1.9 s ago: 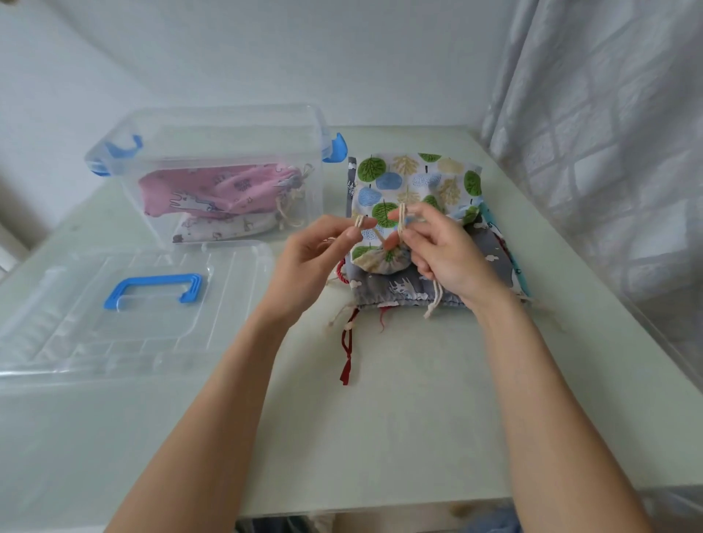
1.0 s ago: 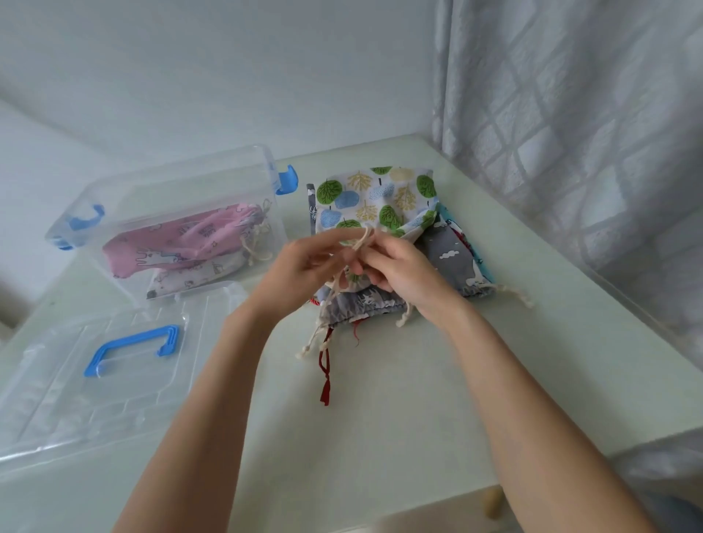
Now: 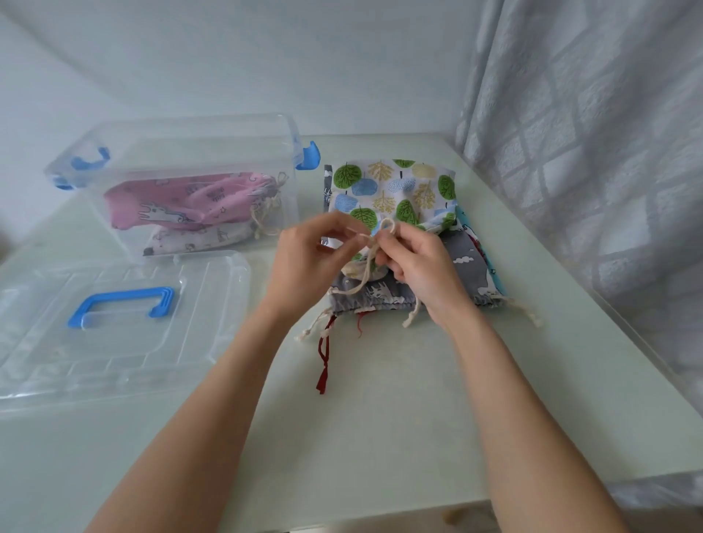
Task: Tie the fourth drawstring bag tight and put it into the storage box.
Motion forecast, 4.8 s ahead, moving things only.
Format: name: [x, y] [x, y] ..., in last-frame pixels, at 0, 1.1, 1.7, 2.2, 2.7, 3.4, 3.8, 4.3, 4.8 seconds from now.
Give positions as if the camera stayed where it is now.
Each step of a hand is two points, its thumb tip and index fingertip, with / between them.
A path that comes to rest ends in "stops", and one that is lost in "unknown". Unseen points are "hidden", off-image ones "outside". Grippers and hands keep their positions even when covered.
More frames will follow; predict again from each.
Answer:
white tree-print drawstring bag: [389, 202] [390, 198] [390, 203] [389, 204] [391, 207] [389, 207] [411, 218] [392, 229] [392, 200]
left hand: [364, 237]/[366, 234] [389, 235]/[388, 247] [391, 247]/[397, 248] [358, 245]/[349, 250] [347, 233]/[349, 239] [367, 237]/[368, 240] [387, 151]/[390, 137] [397, 172]/[390, 159] [399, 82]/[395, 81]
right hand: [379, 230]/[373, 252] [393, 235]/[395, 222] [399, 237]/[408, 234] [402, 247]/[415, 246] [436, 260]/[446, 260] [392, 291]/[391, 238] [446, 204]/[457, 193] [448, 213]/[455, 207] [467, 136]/[463, 94]

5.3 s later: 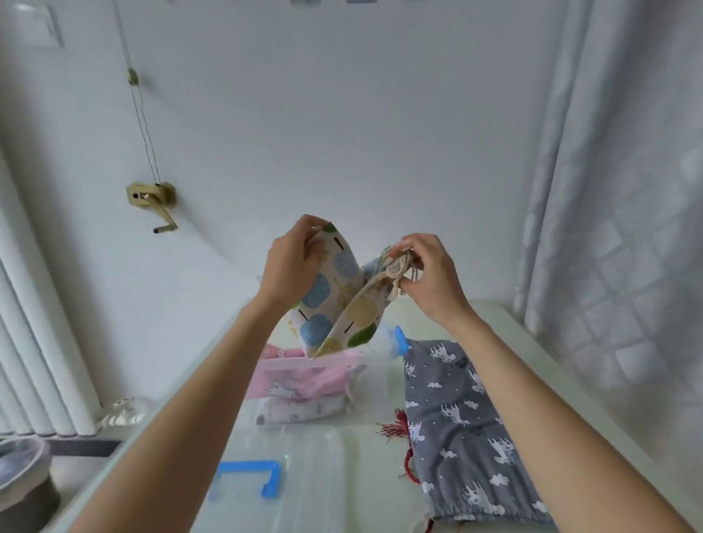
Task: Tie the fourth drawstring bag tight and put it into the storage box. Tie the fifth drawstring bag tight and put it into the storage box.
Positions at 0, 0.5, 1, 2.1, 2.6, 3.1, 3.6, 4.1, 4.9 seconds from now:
white tree-print drawstring bag: [343, 295] [315, 374] [290, 355] stops
gray unicorn-print drawstring bag: [461, 429] [461, 429] [461, 429] [471, 409] [473, 414] [471, 407] [475, 413] [467, 407] [464, 398]
left hand: [312, 245]/[326, 228] [283, 297]/[284, 283] [347, 343]/[353, 344] [415, 456]/[412, 452] [413, 486]/[414, 467] [355, 440]/[359, 435] [393, 411]/[399, 394] [436, 464]/[423, 456] [410, 451]/[395, 458]
right hand: [397, 279]/[392, 256] [356, 333]/[355, 327] [382, 335]/[375, 334] [587, 501]/[555, 460] [598, 515]/[591, 503] [629, 517]/outside [607, 439]/[607, 462] [571, 458]/[578, 475] [568, 489]/[572, 488]

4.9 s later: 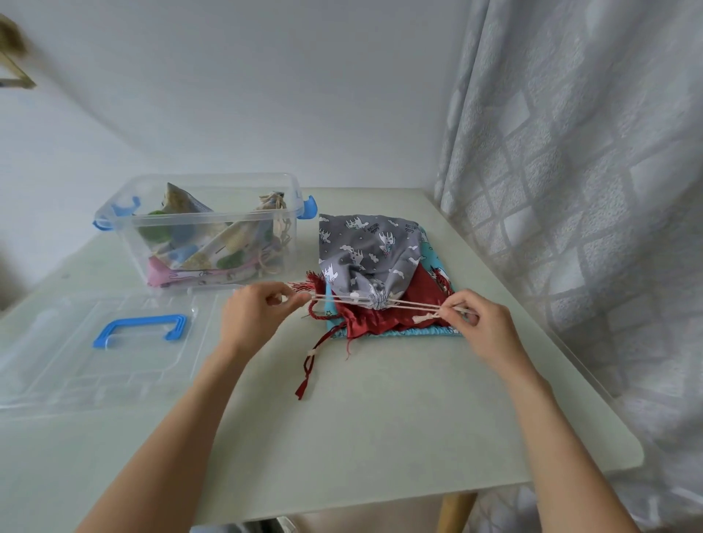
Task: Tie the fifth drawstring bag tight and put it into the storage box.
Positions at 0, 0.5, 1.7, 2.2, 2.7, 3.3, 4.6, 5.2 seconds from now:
gray unicorn-print drawstring bag: [369, 257] [351, 244] [362, 244] [362, 251] [368, 254] [364, 250] stops
left hand: [308, 292]/[296, 301] [285, 243]/[294, 232] [355, 283]/[363, 280] [321, 260]/[324, 250] [303, 270]/[323, 269] [359, 287]/[354, 290] [365, 302]/[352, 311] [348, 293]/[363, 274]
right hand: [440, 311]/[443, 310] [351, 265]/[350, 258] [375, 275]/[372, 264] [399, 256]/[400, 250] [438, 265]/[441, 258] [385, 294]/[388, 295] [387, 264]/[374, 257] [367, 288]/[368, 281]

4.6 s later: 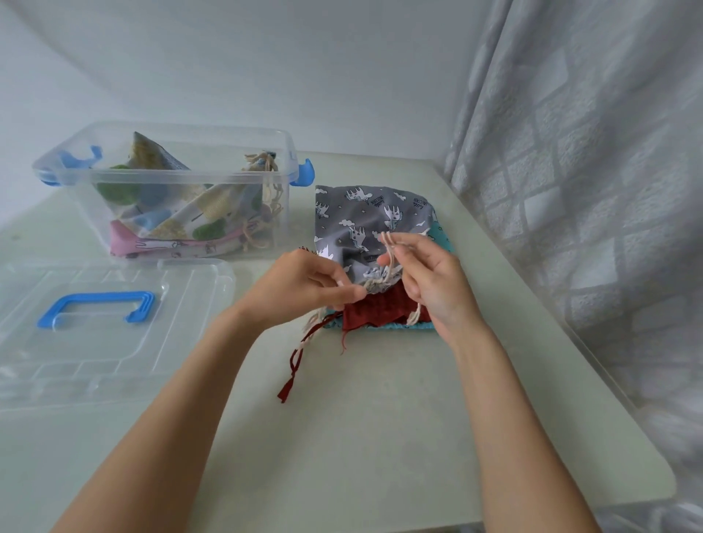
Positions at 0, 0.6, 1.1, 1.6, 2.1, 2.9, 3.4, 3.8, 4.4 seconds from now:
left hand: [368, 292]/[351, 301] [349, 279]/[368, 258] [361, 284]/[380, 250] [355, 271]/[355, 266] [371, 286]/[366, 273] [362, 272]/[358, 280] [362, 270]/[367, 262] [362, 271]/[362, 268] [340, 268]/[353, 265]
right hand: [396, 246]/[382, 237] [371, 273]/[372, 265] [362, 274]/[353, 275] [364, 265]/[362, 282] [370, 260]/[354, 270] [371, 266]/[374, 264] [375, 261]/[384, 259] [375, 263]/[385, 270] [366, 276]/[373, 270]

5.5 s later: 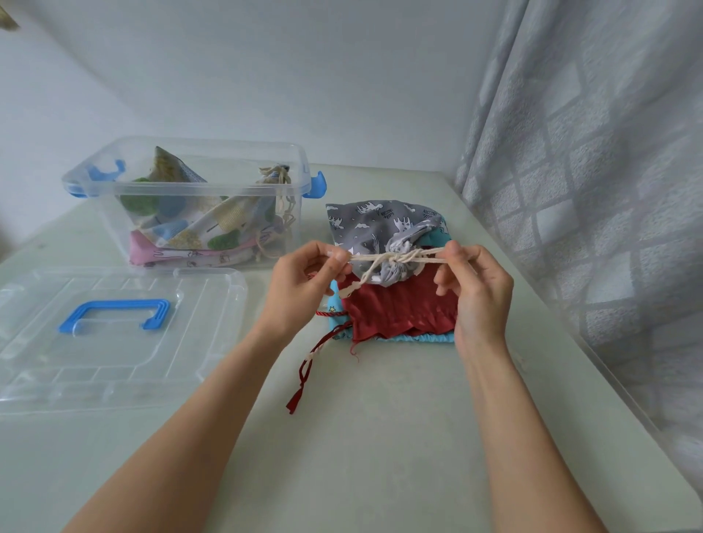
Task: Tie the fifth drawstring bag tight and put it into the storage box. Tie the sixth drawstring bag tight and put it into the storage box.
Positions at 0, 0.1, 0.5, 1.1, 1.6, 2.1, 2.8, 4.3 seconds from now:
gray unicorn-print drawstring bag: [382, 235] [382, 236] [392, 231] [418, 243] [423, 221] [278, 76] [188, 162] [198, 179]
red satin drawstring bag: [401, 304] [401, 304] [401, 304] [401, 304] [401, 304] [401, 304] [401, 304] [394, 279]
left hand: [344, 252]/[348, 263] [348, 254]/[351, 265] [345, 236]/[354, 226] [407, 227]/[396, 194] [413, 181]/[407, 175] [238, 27]/[228, 23] [187, 146]/[192, 122] [350, 299]/[354, 301]
right hand: [448, 240]/[444, 259] [437, 247]/[439, 249] [411, 272]/[419, 253] [467, 247]/[486, 253] [467, 248]/[476, 254] [351, 86]/[364, 61] [239, 167]/[259, 188] [467, 323]/[449, 295]

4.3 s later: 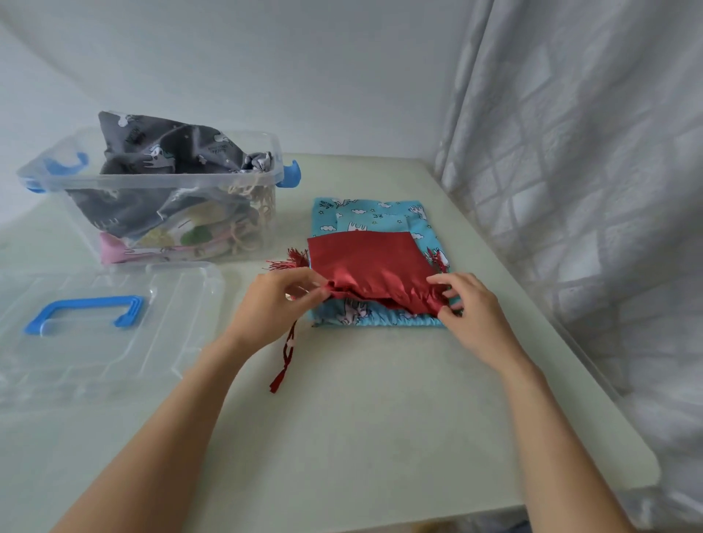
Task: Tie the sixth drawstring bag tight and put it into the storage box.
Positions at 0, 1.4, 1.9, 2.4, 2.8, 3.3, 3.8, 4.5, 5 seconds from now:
red satin drawstring bag: [373, 267] [365, 262] [347, 252] [339, 267] [339, 263] [327, 267] [329, 286] [335, 279] [340, 268]
left hand: [328, 288]/[332, 289] [274, 257]/[281, 269] [251, 229]/[246, 238] [255, 245]/[257, 263] [229, 240]/[237, 265] [265, 236]/[267, 256] [312, 209]/[315, 238] [312, 255]/[328, 236] [338, 256]/[340, 292]
right hand: [445, 306]/[427, 280] [456, 272]/[468, 297] [455, 211]/[456, 237] [410, 229]/[426, 253] [425, 232]/[440, 255] [361, 209]/[329, 199] [291, 257]/[298, 250] [337, 239]/[326, 250] [354, 237]/[345, 232]

